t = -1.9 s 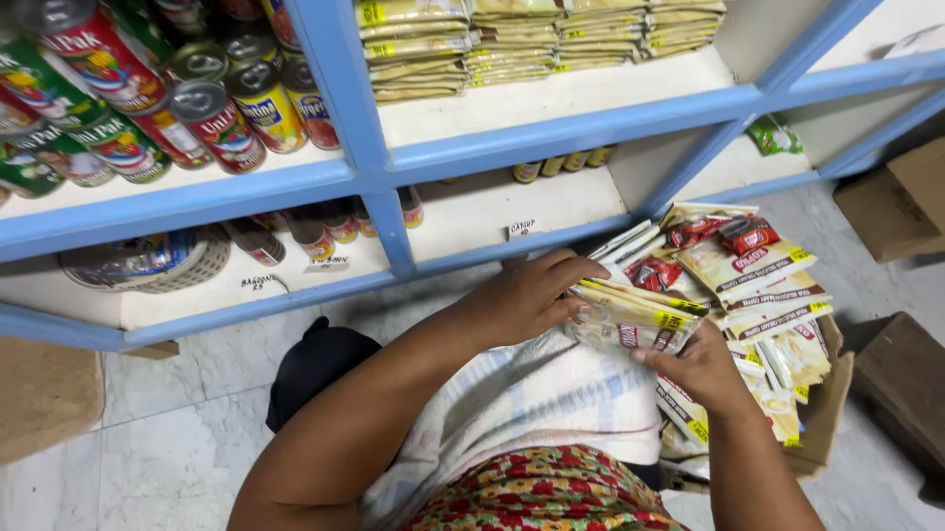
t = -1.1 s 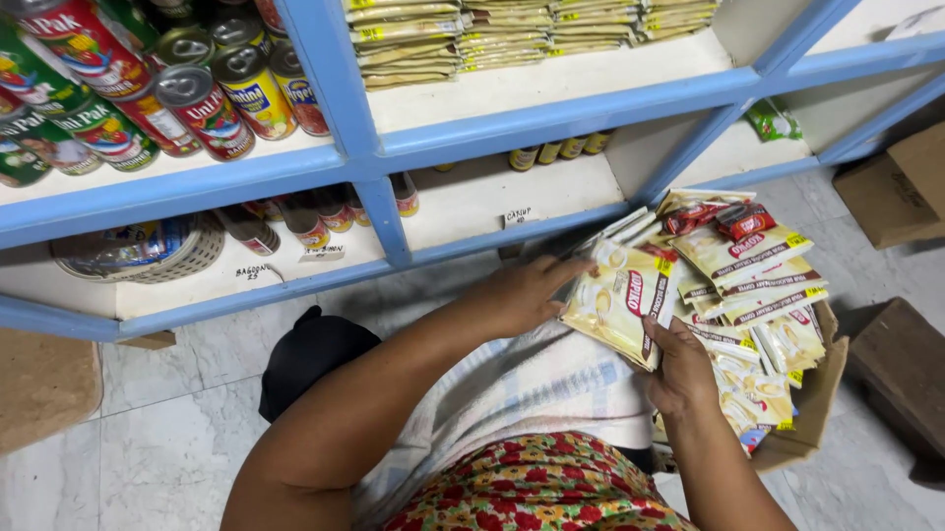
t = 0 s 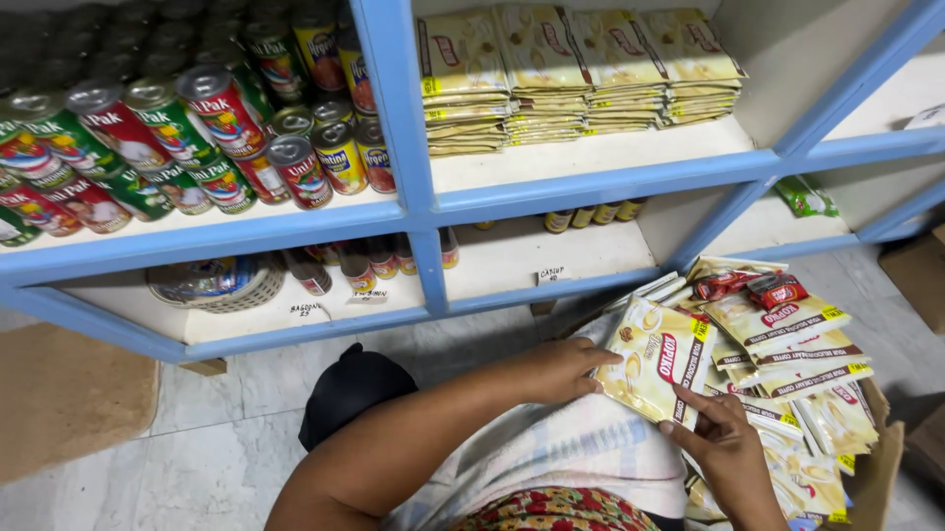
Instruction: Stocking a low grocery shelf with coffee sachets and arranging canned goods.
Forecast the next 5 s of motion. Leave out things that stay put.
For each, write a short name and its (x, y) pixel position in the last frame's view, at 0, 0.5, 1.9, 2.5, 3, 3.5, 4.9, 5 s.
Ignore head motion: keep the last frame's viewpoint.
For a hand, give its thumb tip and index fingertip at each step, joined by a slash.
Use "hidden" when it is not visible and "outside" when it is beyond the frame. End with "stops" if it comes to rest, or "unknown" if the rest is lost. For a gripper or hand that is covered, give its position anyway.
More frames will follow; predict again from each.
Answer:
folded strip of cream Kopiko coffee sachets: (656, 360) (661, 356) (589, 101) (507, 21) (479, 29) (460, 27) (482, 75) (482, 75)
left hand: (598, 392)/(621, 360) (592, 387)/(619, 351) (515, 189)/(520, 139) (478, 114)/(473, 67) (463, 122)/(438, 65) (501, 205)/(512, 168) (529, 244)/(554, 233) (529, 244)/(553, 238)
right hand: (665, 431)/(675, 391) (656, 429)/(672, 384) (604, 182)/(594, 136) (539, 99)/(526, 56) (507, 91)/(500, 57) (494, 90)/(490, 62) (659, 238)/(656, 213) (714, 256)/(710, 239)

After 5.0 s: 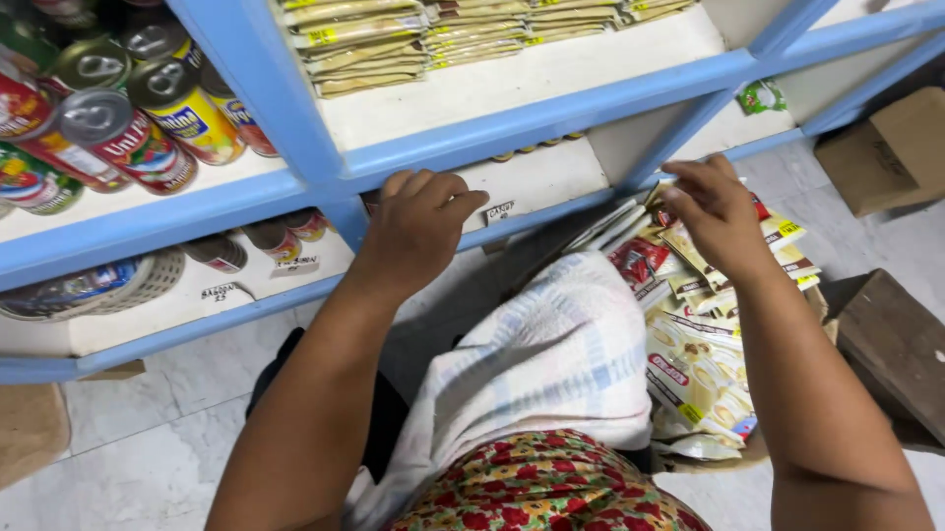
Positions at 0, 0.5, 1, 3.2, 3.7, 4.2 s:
folded strip of cream Kopiko coffee sachets: (694, 376) (694, 376) (688, 360) hidden (583, 524) (598, 465)
left hand: (455, 211)/(483, 201) (461, 230)/(484, 225) (460, 246)/(475, 237) (515, 248)/(509, 182) (488, 200)/(518, 167) (520, 223)/(535, 212)
right hand: (666, 193)/(662, 172) (727, 305)/(731, 301) (665, 332)/(679, 310) unknown

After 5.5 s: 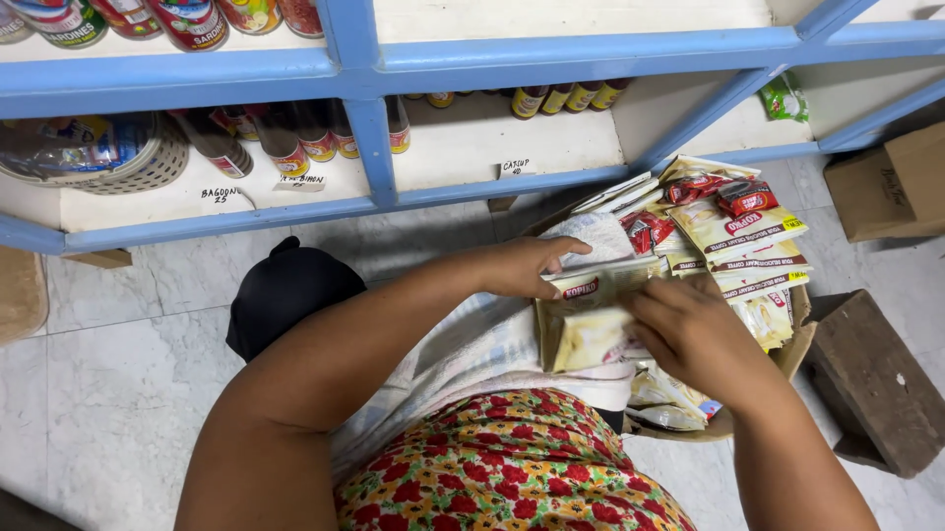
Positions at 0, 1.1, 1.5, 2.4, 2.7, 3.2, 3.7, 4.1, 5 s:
folded strip of cream Kopiko coffee sachets: (602, 317) (621, 283) (675, 232) (660, 272) (651, 276) (661, 271) (625, 263) stops
left hand: (557, 300)/(588, 249) (583, 250)/(609, 186) (594, 277)/(615, 205) (595, 288)/(600, 227) (593, 287)/(596, 228) (594, 292)/(604, 230) (584, 274)/(587, 232) (587, 283)/(596, 245) (562, 296)/(589, 252)
right hand: (633, 334)/(620, 303) (641, 267)/(642, 252) (713, 243)/(739, 213) (669, 288)/(739, 257) (679, 290)/(713, 274) (722, 276)/(728, 283) (659, 292)/(696, 260) (652, 314)/(656, 290) (630, 345)/(644, 307)

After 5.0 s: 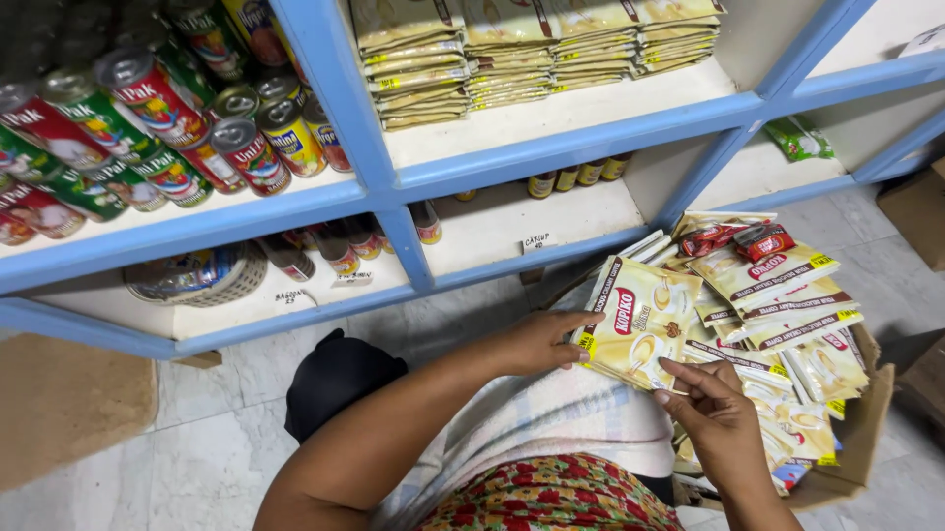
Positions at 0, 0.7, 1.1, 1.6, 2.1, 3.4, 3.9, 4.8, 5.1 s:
folded strip of cream Kopiko coffee sachets: (638, 323) (628, 197) (602, 31) outside outside hidden hidden hidden hidden
folded strip of cream Kopiko coffee sachets: hidden hidden hidden hidden hidden (729, 378) (729, 378) (789, 349) (668, 294)
left hand: (584, 358)/(605, 314) (559, 253)/(574, 210) (540, 125)/(536, 72) (575, 41)/outside outside (534, 241)/(554, 227) (528, 262)/(543, 254) (532, 276)/(543, 270) (555, 284)/(568, 257)
right hand: (658, 401)/(665, 362) (652, 284)/(660, 231) (636, 123)/(641, 75) (657, 37)/outside outside (744, 270)/(742, 252) (728, 424)/(728, 395) (806, 365)/(811, 334) (690, 308)/(697, 274)

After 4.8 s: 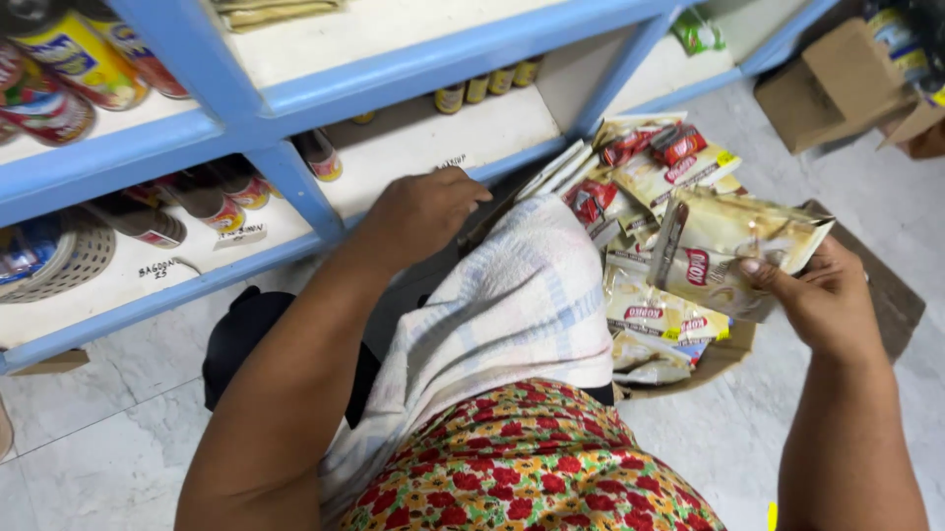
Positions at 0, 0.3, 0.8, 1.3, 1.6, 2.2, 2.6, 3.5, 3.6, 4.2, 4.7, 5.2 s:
folded strip of cream Kopiko coffee sachets: (731, 254) (618, 211) (557, 232) (570, 238) (569, 241) (579, 231) (579, 229) (575, 241) (574, 240) (572, 240) (574, 239) (570, 229)
left hand: (470, 206)/(482, 198) (498, 213)/(510, 180) (517, 226)/(518, 188) (532, 241)/(534, 202) (531, 247)/(541, 206) (535, 247)/(533, 214) (534, 231)/(531, 216) (539, 284)/(556, 230) (538, 288)/(553, 230) (536, 291)/(551, 236) (532, 294)/(550, 244) (524, 281)/(543, 233)
right hand: (745, 268)/(748, 237) (640, 223)/(645, 187) (582, 228)/(591, 195) (580, 244)/(594, 213) (582, 240)/(590, 218) (604, 229)/(620, 199) (602, 250)/(604, 225) (605, 310)/(614, 267) (604, 315)/(614, 269) (604, 309)/(609, 275) (600, 312)/(600, 277) (595, 299)/(595, 264)

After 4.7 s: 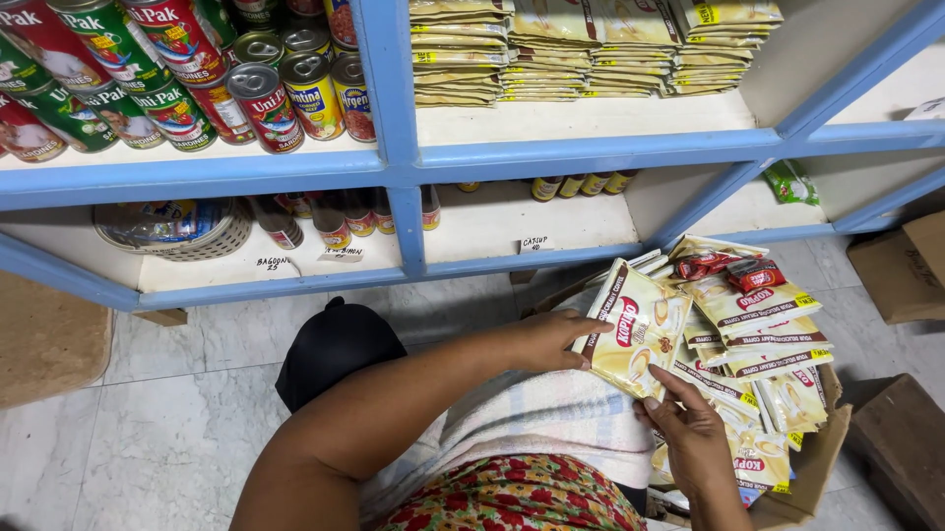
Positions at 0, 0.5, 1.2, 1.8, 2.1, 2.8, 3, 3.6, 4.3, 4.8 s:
folded strip of cream Kopiko coffee sachets: (635, 329) (633, 318) (661, 175) outside outside outside outside outside outside hidden
left hand: (586, 370)/(611, 328) (582, 355)/(607, 316) (609, 236)/(625, 188) (632, 57)/outside (614, 39)/outside (609, 37)/(600, 27) (609, 33)/(604, 24) (577, 236)/(599, 222) (555, 278)/(572, 268) (514, 266)/(530, 258)
right hand: (650, 404)/(654, 370) (647, 389)/(652, 355) (685, 250)/(687, 217) (704, 57)/(710, 27) (675, 34)/(680, 10) (671, 35)/(680, 23) (676, 29)/(684, 16) outside outside (664, 247)/(662, 230)

